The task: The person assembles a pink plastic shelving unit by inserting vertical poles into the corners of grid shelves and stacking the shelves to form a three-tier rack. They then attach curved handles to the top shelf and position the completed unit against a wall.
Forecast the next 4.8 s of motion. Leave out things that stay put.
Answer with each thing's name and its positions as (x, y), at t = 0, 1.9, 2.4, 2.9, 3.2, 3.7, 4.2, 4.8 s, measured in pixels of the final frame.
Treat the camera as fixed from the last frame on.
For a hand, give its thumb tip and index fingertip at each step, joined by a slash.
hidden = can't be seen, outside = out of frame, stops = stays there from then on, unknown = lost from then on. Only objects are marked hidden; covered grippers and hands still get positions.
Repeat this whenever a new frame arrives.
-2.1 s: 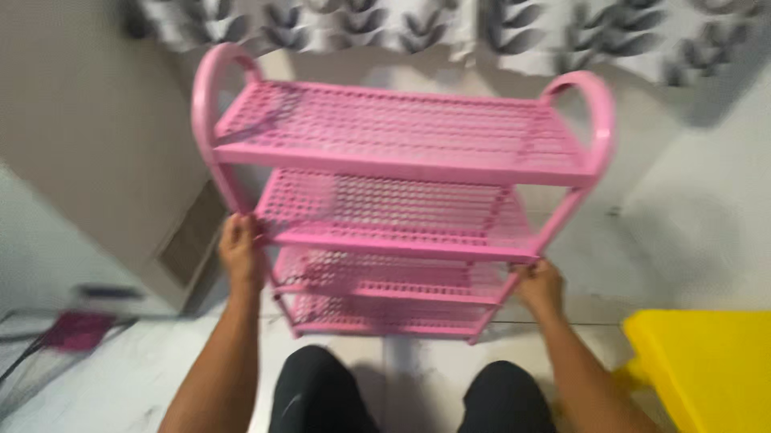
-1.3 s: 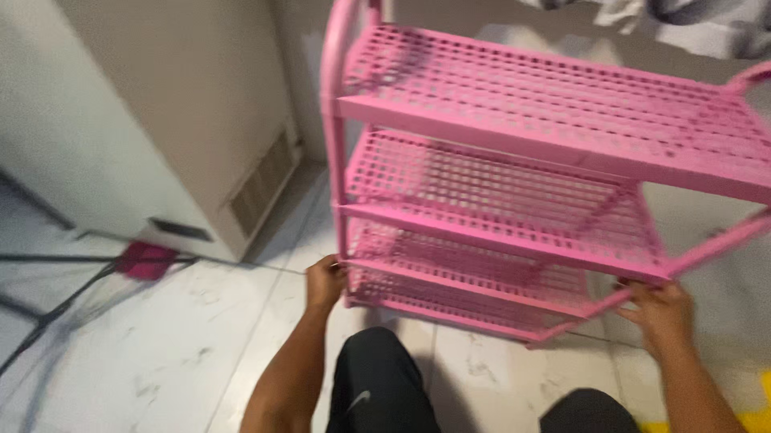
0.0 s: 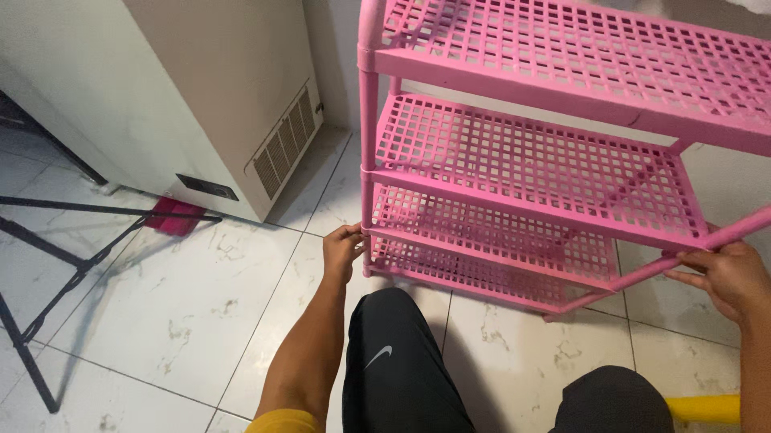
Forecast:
pink plastic shelving rack: (524, 168) (494, 157) (504, 160) (519, 165) (574, 185) (554, 184) (527, 177) (538, 167)
left hand: (360, 235)/(364, 228) (387, 176)/(387, 170) (374, 171)/(381, 159) (391, 145)/(391, 133) (348, 171)/(343, 149) (510, 77)/(493, 66) (362, 234)/(347, 202) (390, 232)/(387, 230)

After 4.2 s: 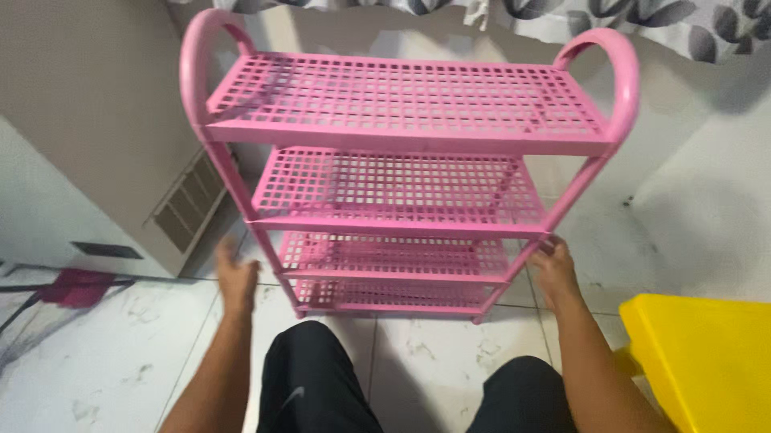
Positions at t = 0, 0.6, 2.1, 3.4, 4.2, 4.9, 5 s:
pink plastic shelving rack: (400, 186) (415, 176) (409, 163) (398, 187) stops
left hand: (255, 263)/(235, 236) (289, 258)/(288, 257) (276, 251)/(277, 246) (225, 250)/(225, 226) unknown
right hand: (530, 250)/(542, 233) (500, 263)/(497, 271) (504, 258)/(502, 263) (745, 277)/(689, 257) unknown

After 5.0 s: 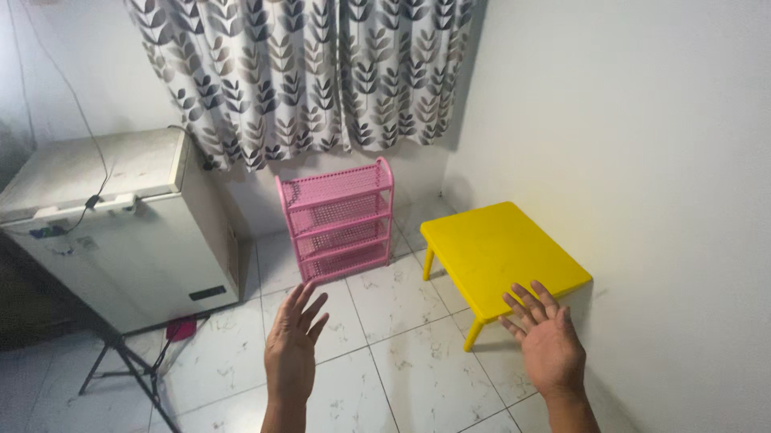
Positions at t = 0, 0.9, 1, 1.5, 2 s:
right hand: (567, 304)/(530, 282) (576, 321)/(543, 297) (575, 321)/(542, 297) (572, 323)/(542, 298) (572, 327)/(543, 302)

